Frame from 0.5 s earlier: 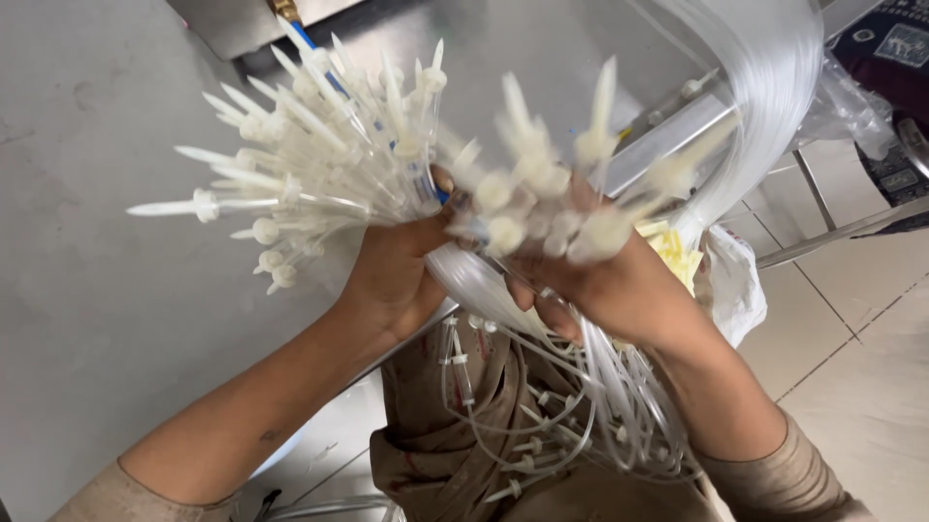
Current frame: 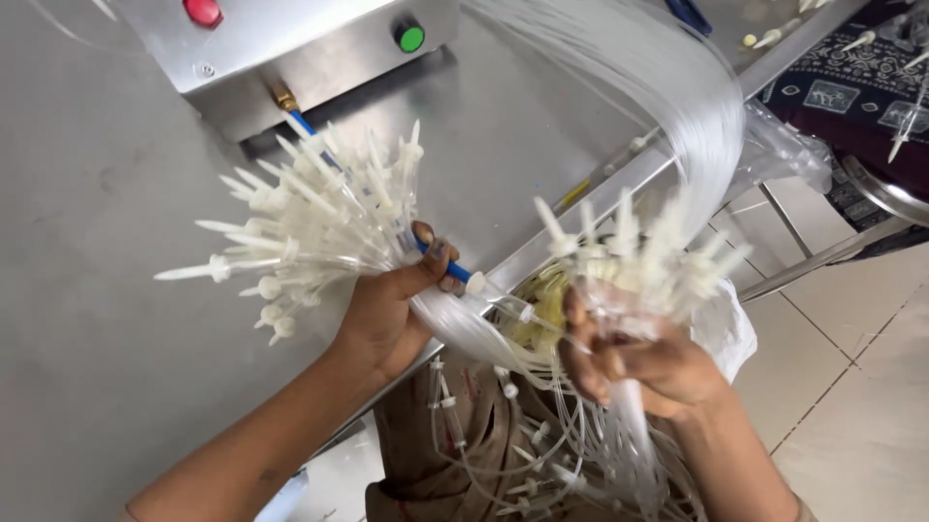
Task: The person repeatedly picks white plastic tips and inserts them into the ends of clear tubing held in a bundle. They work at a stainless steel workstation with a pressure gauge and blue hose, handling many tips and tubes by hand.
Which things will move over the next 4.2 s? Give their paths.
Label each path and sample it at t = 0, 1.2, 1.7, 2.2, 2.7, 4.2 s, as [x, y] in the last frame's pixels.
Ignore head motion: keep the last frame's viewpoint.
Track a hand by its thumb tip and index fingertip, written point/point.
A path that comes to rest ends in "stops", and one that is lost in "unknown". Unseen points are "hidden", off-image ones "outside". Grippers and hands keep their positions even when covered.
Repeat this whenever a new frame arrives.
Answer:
small bunch of clear tubes with white tips: [631, 283] [613, 287] [643, 320] [645, 314] [647, 324] [635, 300]
right hand: [593, 354]/[569, 318] [540, 338]/[547, 308] [596, 376]/[559, 347] [564, 347]/[568, 338] [563, 347]/[562, 340] [551, 354]/[558, 333]

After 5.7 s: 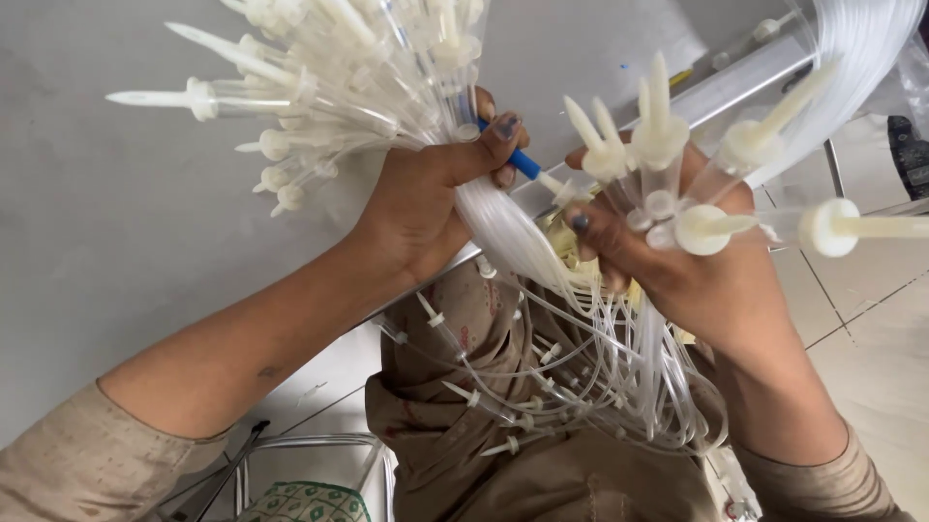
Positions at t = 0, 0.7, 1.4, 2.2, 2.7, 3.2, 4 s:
large bundle of clear tubes with white tips: [363, 84] [358, 72] [375, 95] [360, 84] [355, 107] [346, 139] [293, 169]
small bunch of clear tubes with white tips: [690, 188] [793, 224] [757, 218] [768, 255] [643, 162] [613, 139] [758, 236]
left hand: [506, 130]/[492, 119] [497, 128]/[484, 108] [510, 119]/[493, 111] [505, 115]/[488, 104] [500, 123]/[495, 121] [494, 131]/[501, 134] [504, 129]/[493, 141]
right hand: [567, 214]/[568, 179] [697, 285]/[674, 250] [626, 253]/[650, 229] [668, 299]/[628, 263] [560, 205]/[554, 185] [533, 137]/[523, 159] [668, 274]/[673, 254]

